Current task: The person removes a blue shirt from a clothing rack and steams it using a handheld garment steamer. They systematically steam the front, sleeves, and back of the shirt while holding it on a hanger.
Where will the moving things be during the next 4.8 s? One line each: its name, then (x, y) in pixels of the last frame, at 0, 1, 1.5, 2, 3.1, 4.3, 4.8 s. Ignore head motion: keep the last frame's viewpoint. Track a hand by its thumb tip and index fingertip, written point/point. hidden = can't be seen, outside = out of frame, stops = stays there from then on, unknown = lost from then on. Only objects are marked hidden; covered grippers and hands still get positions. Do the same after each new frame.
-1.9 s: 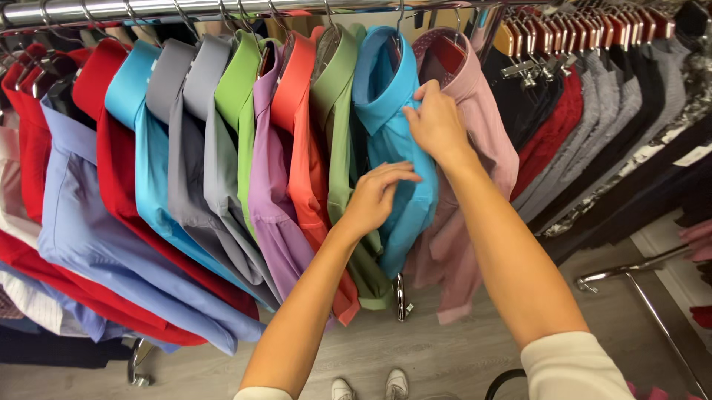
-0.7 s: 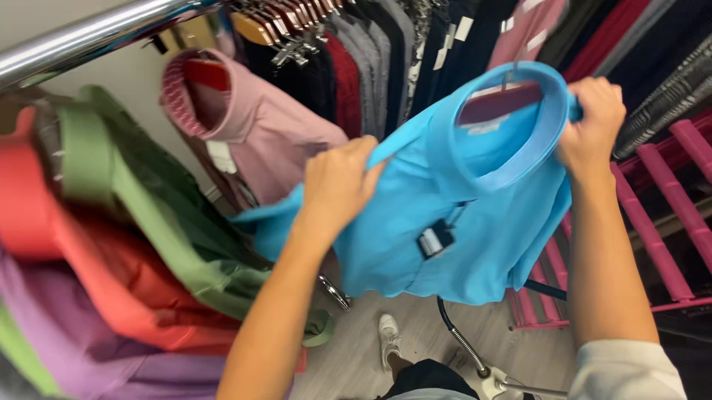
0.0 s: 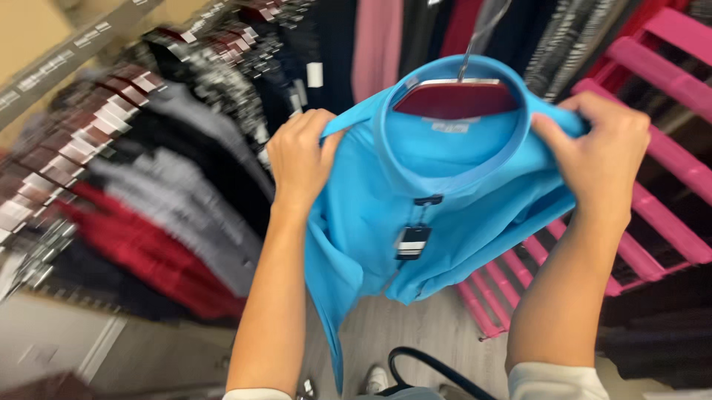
blue dress shirt on a hanger: (428, 194) (533, 165) (493, 215) (493, 253) (610, 267) outside outside
left hand: (345, 123)/(332, 129) (561, 114)/(555, 105) (571, 165)/(569, 152) (618, 258)/(616, 252) outside/(708, 221) outside outside
right hand: (536, 112)/(563, 113) (613, 221)/(605, 252) (537, 298)/(523, 324) (542, 365)/(507, 386) unknown

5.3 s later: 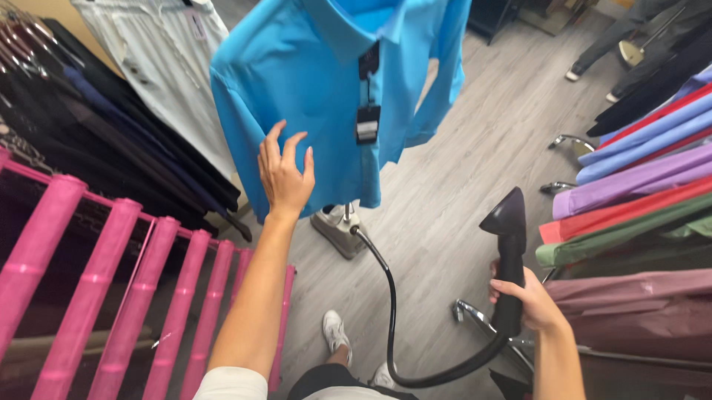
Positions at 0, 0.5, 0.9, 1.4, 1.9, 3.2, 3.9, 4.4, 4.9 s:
blue dress shirt on a hanger: (334, 100) (334, 100) (334, 100) (331, 100) (339, 108) (329, 130) (338, 127) (341, 135) (341, 135)
black garment steamer wand: (510, 261) (511, 268) (505, 290) (502, 293) (479, 266) (473, 265) (490, 276) (501, 279) (501, 279)
left hand: (308, 148)/(304, 136) (325, 214)/(326, 203) (357, 104)/(341, 86) (344, 58)/(343, 63) (345, 76)/(340, 77) (336, 145)/(346, 143) (340, 137)/(369, 149) (360, 163)/(365, 162) (316, 218)/(323, 214)
right hand: (491, 282)/(493, 279) (488, 276)/(490, 270) (487, 294)/(490, 291) (481, 295)/(487, 295) (457, 274)/(464, 274) (451, 276)/(454, 272) (467, 283)/(470, 281) (476, 288)/(479, 283) (478, 292)/(486, 289)

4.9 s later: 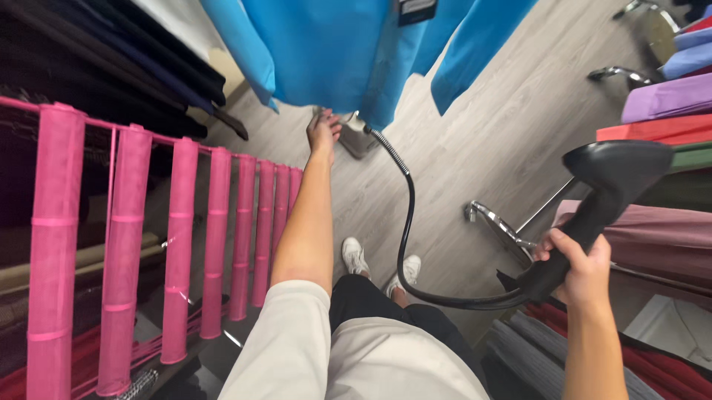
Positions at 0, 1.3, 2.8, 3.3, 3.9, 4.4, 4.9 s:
blue dress shirt on a hanger: (350, 50) (359, 113) (370, 57) (363, 32) (383, 83) (352, 117) (335, 83)
black garment steamer wand: (586, 220) (449, 149) (361, 215) (316, 74) (345, 219) (349, 292) (362, 98)
left hand: (325, 116)/(332, 110) (343, 135)/(333, 133) (329, 279)/(335, 270) (328, 278)/(338, 269) (328, 275)/(339, 269) (319, 290)/(335, 295) (326, 278)/(331, 266)
right hand: (550, 233)/(559, 230) (434, 165)/(442, 166) (362, 225)/(356, 228) (320, 60)/(320, 87) (341, 219)/(343, 221) (347, 295)/(345, 299) (352, 26)/(345, 44)

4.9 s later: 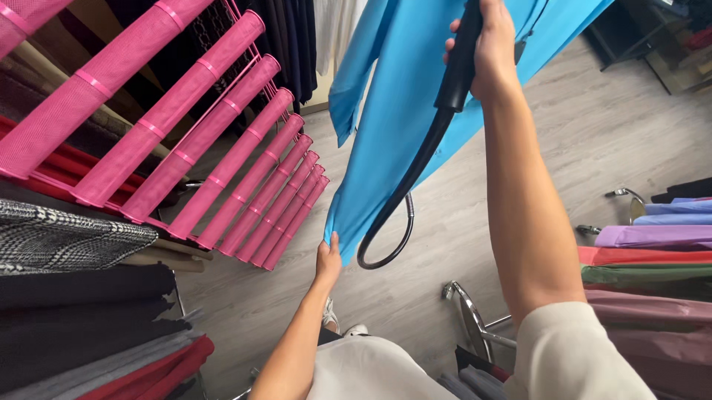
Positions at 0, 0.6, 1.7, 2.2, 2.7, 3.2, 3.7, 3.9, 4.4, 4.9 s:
blue dress shirt on a hanger: (417, 89) (457, 98) (406, 105) (444, 107) (440, 113) (422, 107) (420, 94) (420, 100) (458, 103) (438, 101)
black garment steamer wand: (467, 39) (393, 155) (448, 79) (436, 86) (387, 199) (369, 237) (482, 50) (456, 53) (411, 145) (372, 223)
left hand: (333, 232)/(337, 231) (340, 222)/(345, 235) (332, 233)/(336, 243) (345, 231)/(348, 238) (348, 225)/(351, 237) (337, 225)/(342, 236) (341, 237)/(344, 243) (345, 238)/(347, 237) (349, 231)/(353, 236) (342, 223)/(346, 231)
right hand: outside/(471, 13) (393, 151)/(389, 159) (450, 75)/(429, 101) (442, 84)/(431, 100) (391, 192)/(386, 199) (370, 233)/(365, 245) (504, 1)/(483, 30) (465, 23)/(454, 45) (412, 141)/(407, 151) (370, 215)/(366, 227)

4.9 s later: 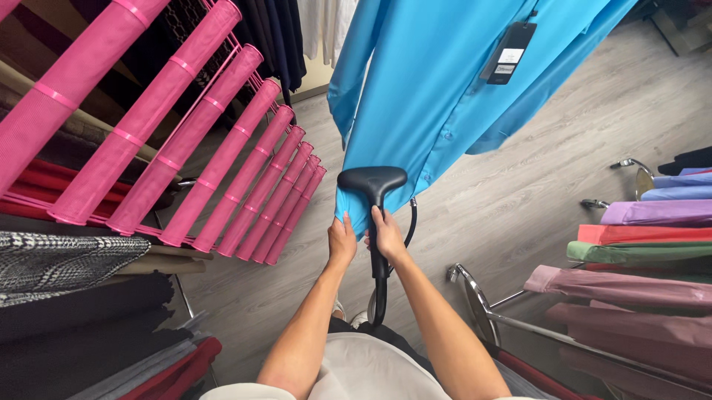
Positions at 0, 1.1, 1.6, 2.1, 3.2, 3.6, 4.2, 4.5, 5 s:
blue dress shirt on a hanger: (439, 78) (431, 88) (437, 86) (409, 82) (419, 81) (446, 67) (435, 67) (430, 58) (428, 64)
black garment steamer wand: (376, 211) (439, 63) (383, 176) (363, 214) (437, 35) (400, 132) (374, 220) (394, 172) (454, 8)
left hand: (345, 213)/(349, 221) (349, 219)/(353, 220) (341, 212)/(347, 218) (333, 202)/(329, 206) (344, 219)/(346, 215) (340, 208)/(339, 207) (346, 204)/(350, 208) (347, 209)/(350, 210) (351, 219)/(355, 214)
right hand: (373, 204)/(369, 216) (445, 41)/(435, 66) (384, 169)/(380, 176) (362, 210)/(358, 220) outside/(438, 13) (401, 126)/(396, 135) (374, 214)/(369, 226) (394, 172)/(388, 184) outside/(451, 10)

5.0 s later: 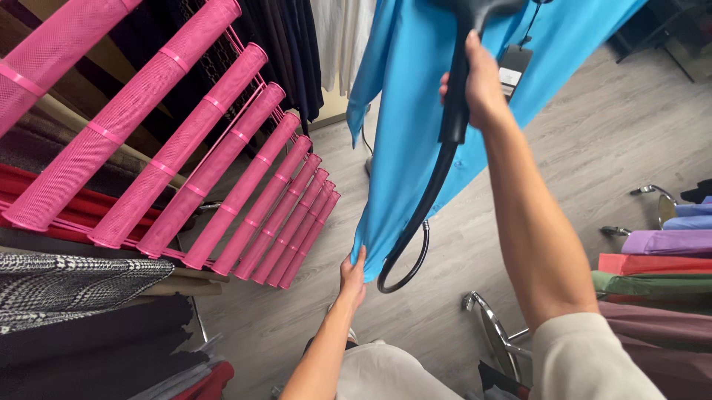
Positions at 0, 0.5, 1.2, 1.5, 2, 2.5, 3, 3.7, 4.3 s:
blue dress shirt on a hanger: (439, 100) (471, 91) (450, 97) (457, 70) (444, 82) (461, 97) (445, 110) (423, 108) (457, 110)
black garment steamer wand: (462, 56) (413, 168) (381, 249) (384, 243) (492, 31) (420, 140) (379, 238) (460, 88) (441, 111)
left hand: (364, 246)/(368, 241) (367, 236)/(367, 237) (354, 242)/(362, 241) (354, 239)/(361, 238) (352, 245)/(358, 243) (355, 234)/(357, 230) (350, 233)/(352, 229) (340, 242)/(343, 239) (358, 235)/(362, 232)
right hand: (475, 31)/(459, 56) (417, 160)/(412, 169) (380, 246)/(376, 255) (385, 238)/(380, 248) (504, 15)/(485, 47) (422, 132)/(415, 144) (377, 230)/(374, 239) (464, 75)/(447, 100) (444, 107)/(436, 123)

